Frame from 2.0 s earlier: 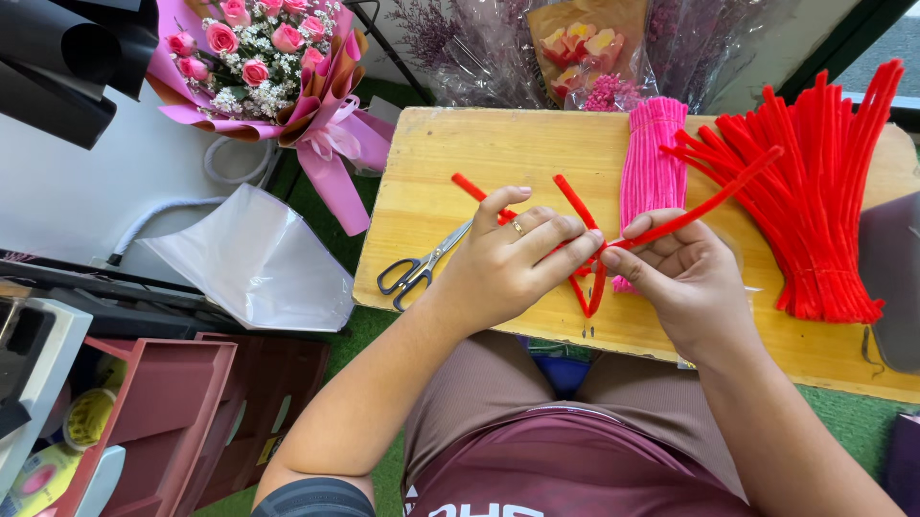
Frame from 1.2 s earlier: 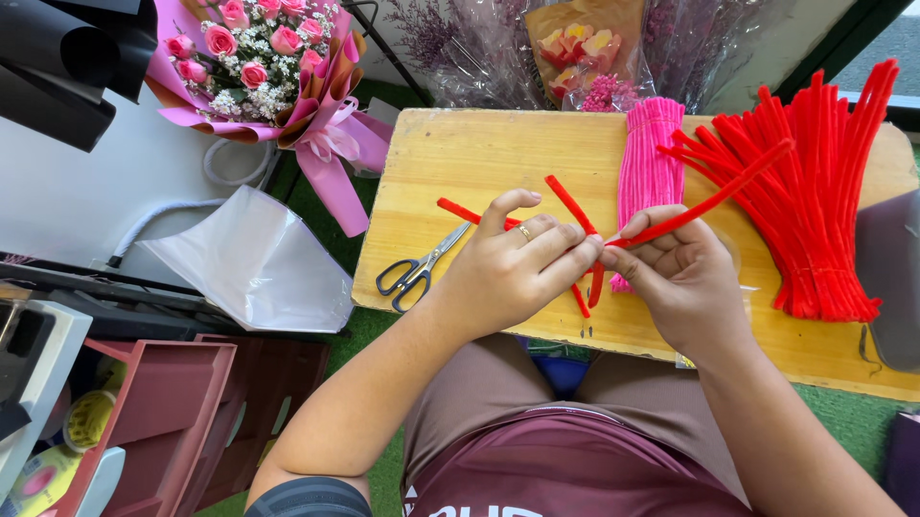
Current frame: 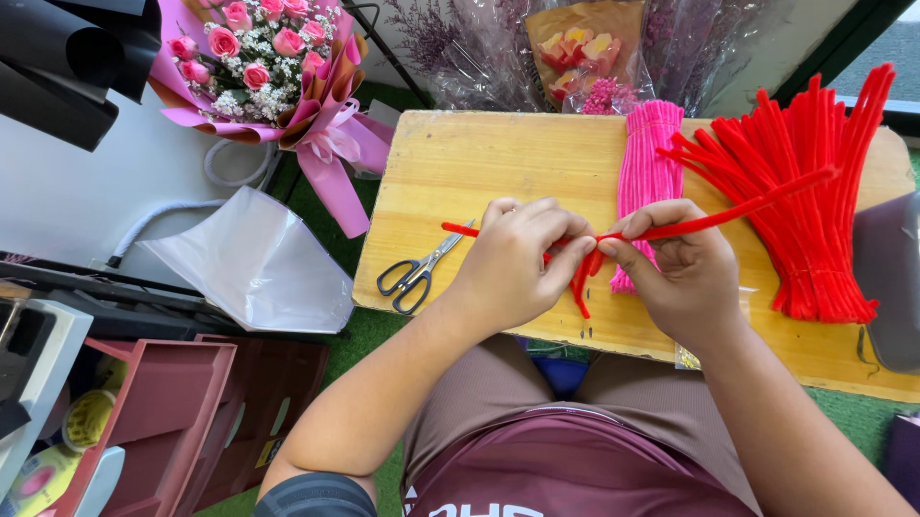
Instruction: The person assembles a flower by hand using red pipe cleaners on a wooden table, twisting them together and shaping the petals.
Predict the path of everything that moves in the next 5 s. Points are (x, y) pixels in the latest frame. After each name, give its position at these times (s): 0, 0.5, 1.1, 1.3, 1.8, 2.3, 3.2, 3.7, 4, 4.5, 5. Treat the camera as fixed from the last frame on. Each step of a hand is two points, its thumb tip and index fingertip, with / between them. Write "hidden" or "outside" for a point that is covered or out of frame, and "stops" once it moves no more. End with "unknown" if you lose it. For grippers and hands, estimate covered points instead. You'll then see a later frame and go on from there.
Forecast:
left hand: (588, 240)/(585, 239) (595, 241)/(596, 219) (599, 237)/(590, 243) (597, 247)/(590, 218) (586, 245)/(598, 235) (585, 236)/(580, 239) (580, 229)/(582, 237) (590, 232)/(591, 228) (595, 224)/(597, 217) stops
right hand: (609, 248)/(632, 236) (625, 233)/(651, 217) (612, 248)/(644, 234) (620, 241)/(646, 227) (614, 246)/(649, 223) (605, 243)/(628, 216) (606, 245)/(608, 239) (599, 255)/(599, 244) (583, 272)/(605, 221) (599, 239)/(611, 232) (605, 244)/(622, 220)

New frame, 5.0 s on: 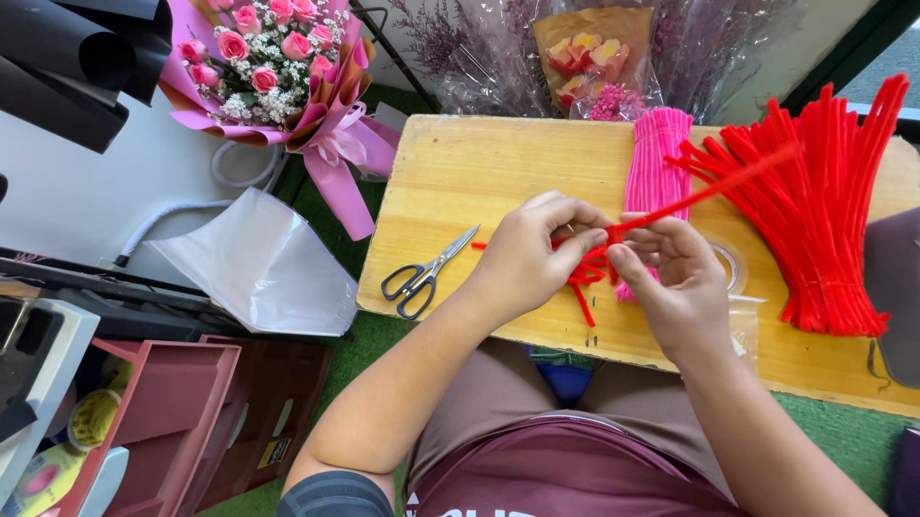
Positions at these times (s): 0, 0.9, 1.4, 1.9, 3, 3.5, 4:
long red pipe cleaner with twisted-on strands: (612, 233) (681, 228) (676, 223) (652, 227) (608, 257) stops
left hand: (600, 235)/(606, 224) (559, 272)/(557, 258) (539, 243)/(544, 239) (512, 244)/(535, 243) (597, 232)/(603, 233) (601, 245)/(593, 234) (606, 247)/(585, 245)
right hand: (611, 254)/(630, 229) (685, 221)/(690, 222) (680, 223)/(682, 218) (661, 235)/(652, 215) (614, 265)/(607, 244) (619, 257)/(621, 249) (614, 269)/(611, 243)

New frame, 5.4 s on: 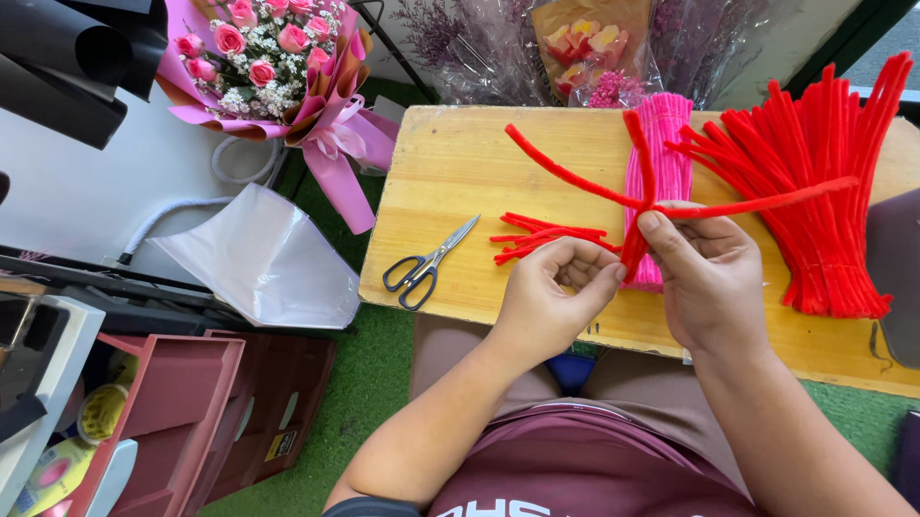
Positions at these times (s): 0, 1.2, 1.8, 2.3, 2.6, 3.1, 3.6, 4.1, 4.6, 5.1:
long red pipe cleaner with twisted-on strands: (645, 213) (626, 233) (616, 231) (619, 231) (616, 232) (621, 224) (614, 229) (619, 231) (605, 237) (598, 237)
short red pipe cleaner piece: (645, 184) (615, 209) (605, 204) (604, 204) (603, 204) (609, 207) (603, 208) (613, 214) (597, 215) (594, 246)
left hand: (624, 271)/(615, 269) (626, 225)/(605, 208) (611, 220)/(598, 222) (610, 216)/(596, 225) (606, 221)/(590, 227) (613, 217)/(599, 221) (608, 220)/(592, 223) (592, 240)/(597, 213) (577, 252)/(595, 227) (577, 234)/(579, 236)
right hand: (647, 222)/(653, 205) (621, 243)/(620, 224) (612, 255)/(605, 229) (613, 254)/(610, 223) (611, 265)/(622, 236) (625, 235)/(610, 217) (611, 242)/(609, 230) (617, 246)/(616, 236) (608, 251)/(603, 230) (596, 247)/(604, 238)

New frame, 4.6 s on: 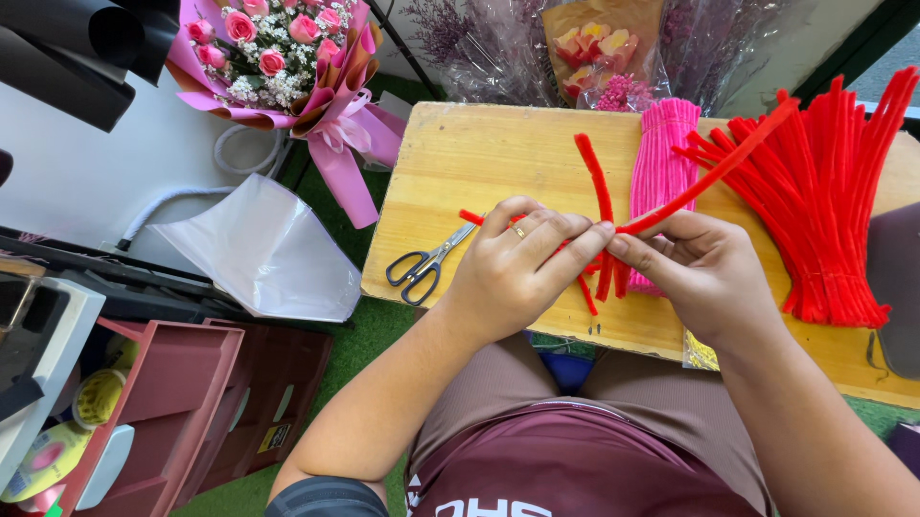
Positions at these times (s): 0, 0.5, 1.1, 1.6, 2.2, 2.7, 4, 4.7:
short red pipe cleaner piece: (607, 213) (602, 244) (591, 266) (592, 219) (603, 206) (603, 240) hidden hidden
left hand: (588, 247)/(606, 224) (585, 231)/(587, 233) (592, 246)/(602, 233) (596, 238)/(585, 239) (598, 238)/(604, 219) (595, 229)/(592, 233) (585, 211)/(584, 221) (604, 228)/(593, 232)
right hand: (615, 249)/(611, 228) (603, 245)/(612, 236) (620, 250)/(620, 244) (609, 250)/(618, 243) (620, 241)/(620, 223) (615, 235)/(628, 238) (609, 251)/(605, 240) (609, 239)/(615, 232)

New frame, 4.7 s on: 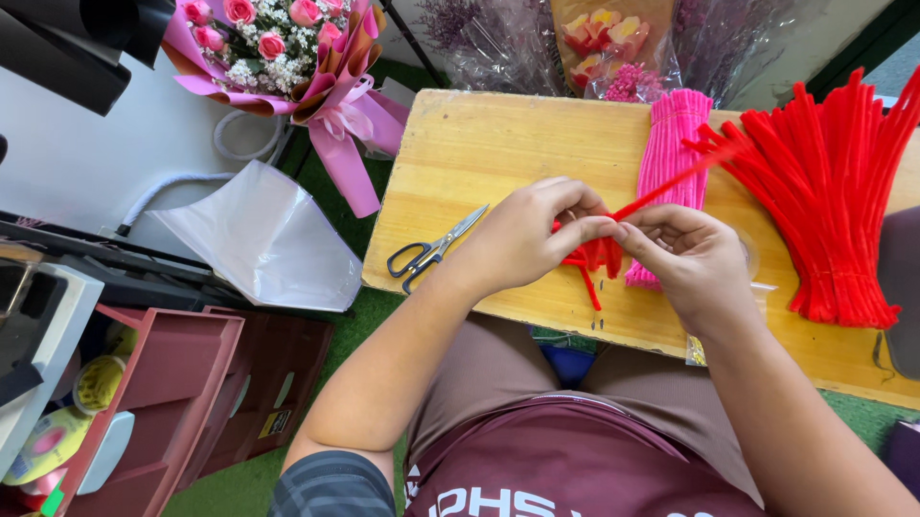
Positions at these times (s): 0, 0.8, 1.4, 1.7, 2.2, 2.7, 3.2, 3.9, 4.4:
long red pipe cleaner with twisted-on strands: (605, 230) (505, 210) (539, 209) (576, 220) (610, 232) (568, 225) (561, 207) (602, 231) (590, 237)
short red pipe cleaner piece: hidden (558, 239) (610, 194) (616, 216) (643, 233) (643, 234) (701, 205) (662, 199) (676, 208)
left hand: (611, 225)/(599, 228) (501, 203)/(500, 203) (533, 200)/(536, 190) (583, 220)/(580, 204) (600, 236)/(597, 231) (581, 222)/(580, 210) (560, 195)/(571, 182) (602, 222)/(608, 188) (597, 228)/(604, 197)
right hand: (615, 235)/(621, 228) (568, 257)/(574, 247) (612, 201)/(621, 184) (613, 219)/(623, 206) (627, 240)/(628, 228) (646, 242)/(638, 226) (704, 223)/(684, 226) (663, 214)/(650, 212) (674, 224)/(665, 228)

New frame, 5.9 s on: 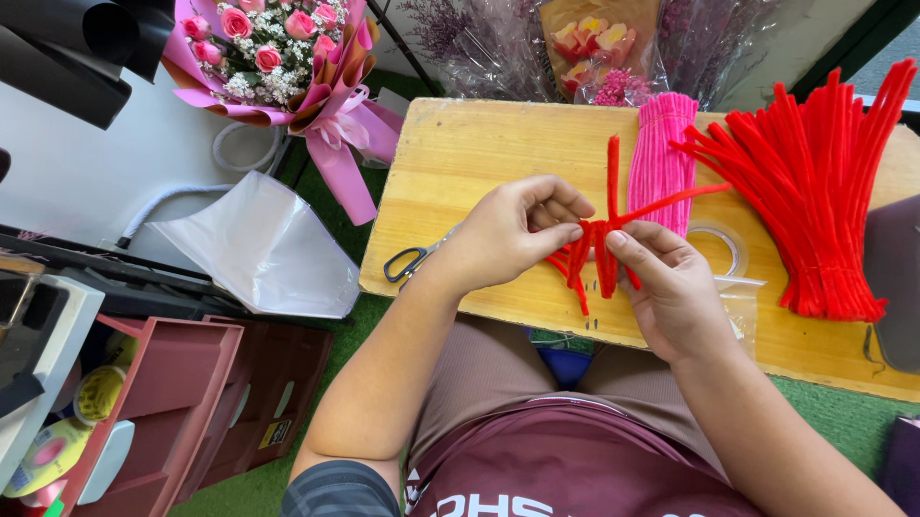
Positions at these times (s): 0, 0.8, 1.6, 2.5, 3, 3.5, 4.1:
long red pipe cleaner with twisted-on strands: (594, 237) (566, 204) (600, 225) (602, 228) (596, 226) (599, 230) (606, 214)
short red pipe cleaner piece: (614, 215) (675, 210) (620, 202) (615, 212) (603, 208) (613, 208) (618, 191)
left hand: (581, 233)/(588, 214) (564, 195)/(565, 187) (597, 213)/(601, 205) (606, 217)/(608, 211) (598, 214)/(601, 208) (605, 226)/(603, 207) (618, 205)/(617, 198)
right hand: (613, 234)/(618, 228) (675, 233)/(660, 227) (619, 214)/(606, 210) (606, 219)/(610, 220) (610, 230)/(609, 226) (602, 231)/(609, 226) (599, 216)/(606, 210)

